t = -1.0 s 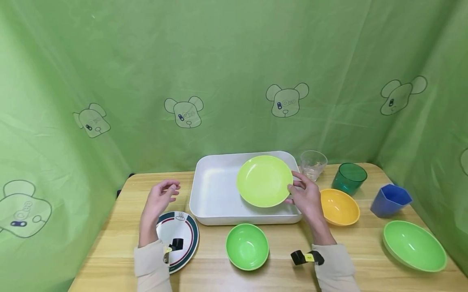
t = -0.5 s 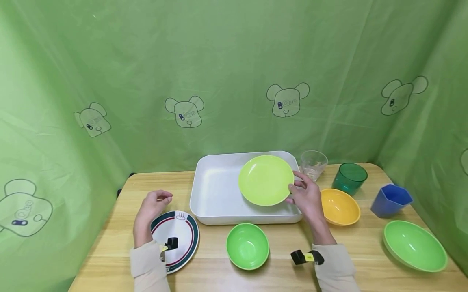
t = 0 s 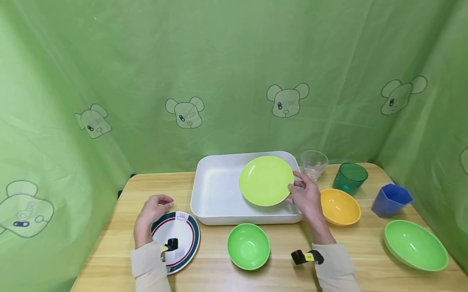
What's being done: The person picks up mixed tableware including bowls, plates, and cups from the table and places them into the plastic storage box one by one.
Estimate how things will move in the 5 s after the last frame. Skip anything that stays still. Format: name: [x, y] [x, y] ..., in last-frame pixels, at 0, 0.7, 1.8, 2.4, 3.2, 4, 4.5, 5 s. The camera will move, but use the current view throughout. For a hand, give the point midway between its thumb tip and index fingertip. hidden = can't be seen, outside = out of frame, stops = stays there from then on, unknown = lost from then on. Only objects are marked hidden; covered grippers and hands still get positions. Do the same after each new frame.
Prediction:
left hand: [185, 202] [181, 207] [180, 211] [182, 212] [181, 214] [177, 217] [177, 214] [172, 213]
right hand: [303, 177] [300, 170] [297, 173] [300, 175] [298, 183] [295, 182] stops

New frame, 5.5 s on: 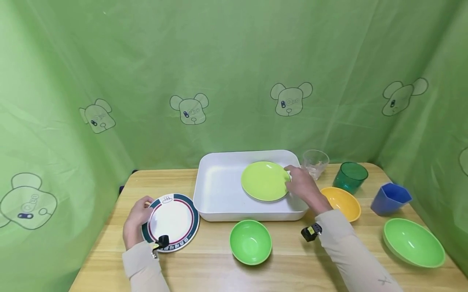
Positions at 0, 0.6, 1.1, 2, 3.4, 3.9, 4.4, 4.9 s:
white plate with teal and red rim: [171, 222] [169, 210] [168, 202] [169, 186] [177, 176] [185, 174] [194, 173] [201, 172]
left hand: [166, 207] [159, 205] [157, 203] [158, 191] [165, 180] [172, 176] [182, 174] [190, 173]
right hand: [297, 175] [300, 171] [300, 172] [306, 170] [317, 178] stops

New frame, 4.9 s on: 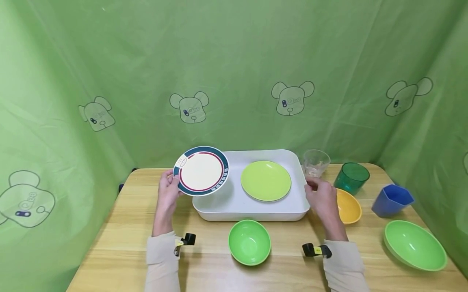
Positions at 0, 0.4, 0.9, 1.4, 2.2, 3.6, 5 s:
white plate with teal and red rim: [200, 171] [205, 171] [213, 172] [224, 174] [234, 177] [248, 181] [255, 179]
left hand: [189, 172] [194, 172] [201, 172] [211, 172] [222, 174] [234, 176] [239, 178]
right hand: [316, 181] [316, 181] [316, 181] [316, 181] [316, 181] [294, 176] [293, 176]

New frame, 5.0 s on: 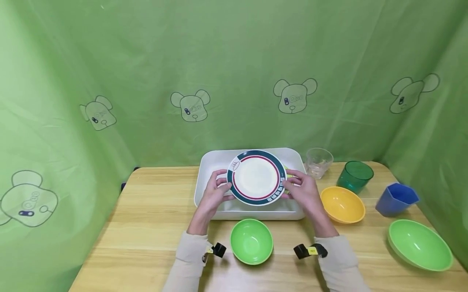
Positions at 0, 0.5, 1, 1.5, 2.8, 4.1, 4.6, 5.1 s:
white plate with teal and red rim: [257, 178] [268, 171] [272, 172] [272, 175] [269, 177] [266, 179] stops
left hand: [240, 177] [232, 175] [219, 173] [213, 172] [210, 179] stops
right hand: [295, 175] [306, 168] [308, 167] [307, 169] [304, 175] [297, 176] [293, 181] [296, 192]

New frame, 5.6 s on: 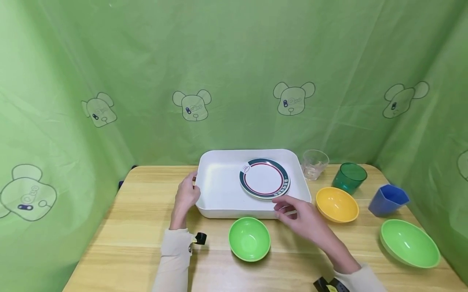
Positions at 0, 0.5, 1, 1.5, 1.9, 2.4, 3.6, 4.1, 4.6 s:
small green bowl: [249, 239] [249, 239] [250, 239] [251, 242] [252, 242] [258, 228] [262, 193] [262, 187] [260, 182]
right hand: [285, 208] [275, 225] [272, 227] [274, 228] [275, 225] [282, 211] [287, 180] [288, 176] [285, 173]

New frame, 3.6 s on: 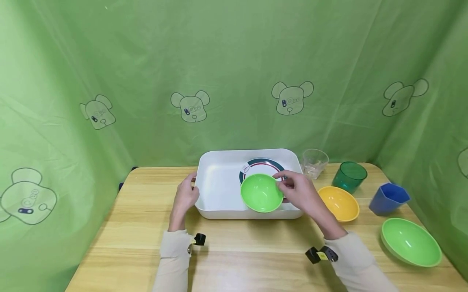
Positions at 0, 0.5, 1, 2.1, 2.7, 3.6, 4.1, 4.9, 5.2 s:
small green bowl: [262, 193] [261, 187] [260, 182] [255, 177] [251, 175] [246, 173] [245, 175] [240, 174] [233, 168]
left hand: [209, 179] [209, 179] [209, 179] [210, 177] [220, 166] [243, 167] [242, 171] [237, 171] [231, 166]
right hand: [286, 180] [287, 176] [285, 173] [280, 169] [277, 168] [271, 168] [270, 169] [268, 171] [271, 174]

